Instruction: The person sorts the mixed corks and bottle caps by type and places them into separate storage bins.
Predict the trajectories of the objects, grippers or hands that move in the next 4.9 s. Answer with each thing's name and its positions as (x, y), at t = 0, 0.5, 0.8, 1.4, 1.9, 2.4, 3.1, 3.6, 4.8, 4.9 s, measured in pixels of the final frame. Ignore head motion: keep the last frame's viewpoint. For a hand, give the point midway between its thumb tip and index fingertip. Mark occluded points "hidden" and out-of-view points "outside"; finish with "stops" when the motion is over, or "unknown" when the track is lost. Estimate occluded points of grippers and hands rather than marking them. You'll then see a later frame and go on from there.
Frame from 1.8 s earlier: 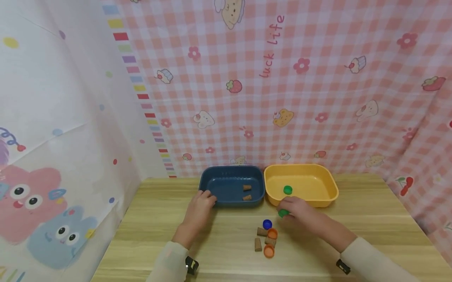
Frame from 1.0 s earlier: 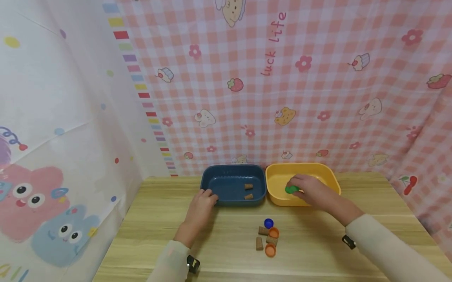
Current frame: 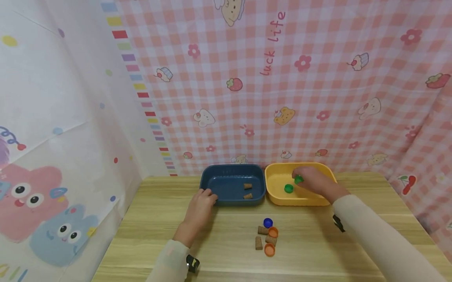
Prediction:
right hand: (291, 179) (294, 179) (294, 179) (293, 179) (294, 179) (293, 180) (284, 190) (272, 204) (262, 221) (262, 222)

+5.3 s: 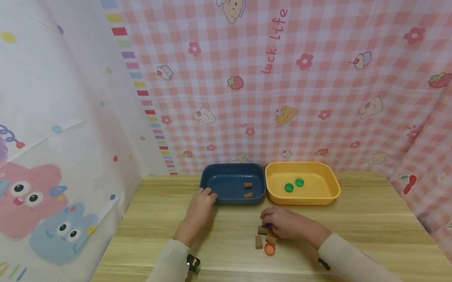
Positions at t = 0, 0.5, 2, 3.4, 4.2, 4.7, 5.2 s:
blue bottle cap: (268, 224) (272, 223) (273, 223) (280, 205) (298, 189) (307, 182) (311, 179)
right hand: (265, 222) (267, 219) (266, 220) (274, 205) (290, 190) (298, 184) (303, 180)

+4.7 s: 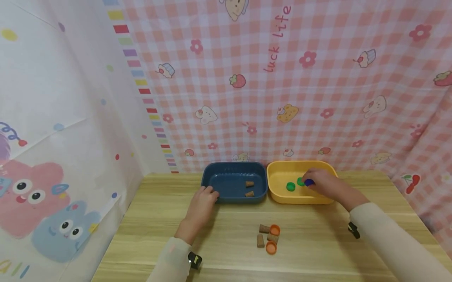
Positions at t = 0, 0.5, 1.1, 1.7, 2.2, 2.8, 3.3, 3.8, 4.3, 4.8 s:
right hand: (300, 183) (305, 179) (307, 179) (307, 178) (303, 177) (300, 181) (292, 189) (282, 203) (275, 218) (271, 228)

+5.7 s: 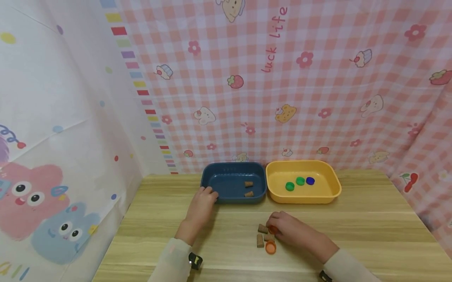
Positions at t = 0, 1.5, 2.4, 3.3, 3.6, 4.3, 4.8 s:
orange bottle cap: (273, 229) (275, 229) (282, 219) (290, 185) (289, 179) (294, 174) (289, 179)
right hand: (268, 226) (269, 227) (276, 217) (283, 185) (283, 179) (288, 176) (285, 174)

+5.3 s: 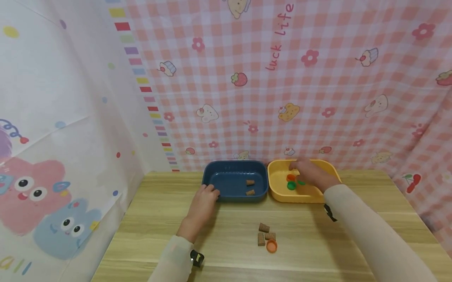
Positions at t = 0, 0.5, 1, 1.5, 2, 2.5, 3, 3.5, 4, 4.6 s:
brown cork: (264, 228) (264, 228) (264, 228) (264, 228) (264, 228) (263, 229) (262, 229) (262, 227) (262, 223) (261, 208)
right hand: (288, 175) (285, 177) (282, 182) (271, 201) (259, 224) (260, 227) (258, 226) (258, 225) (258, 220) (255, 208)

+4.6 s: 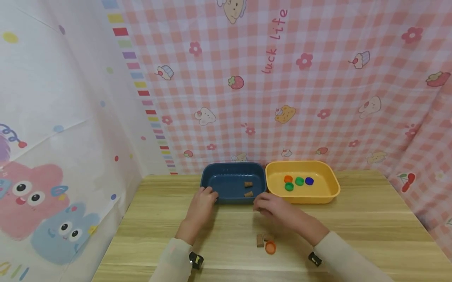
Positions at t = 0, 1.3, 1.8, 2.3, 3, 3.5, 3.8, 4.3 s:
brown cork: (259, 209) hidden hidden hidden (247, 175) stops
right hand: (254, 209) (247, 183) (245, 183) (245, 184) (247, 183) (252, 191) (253, 200) (261, 214)

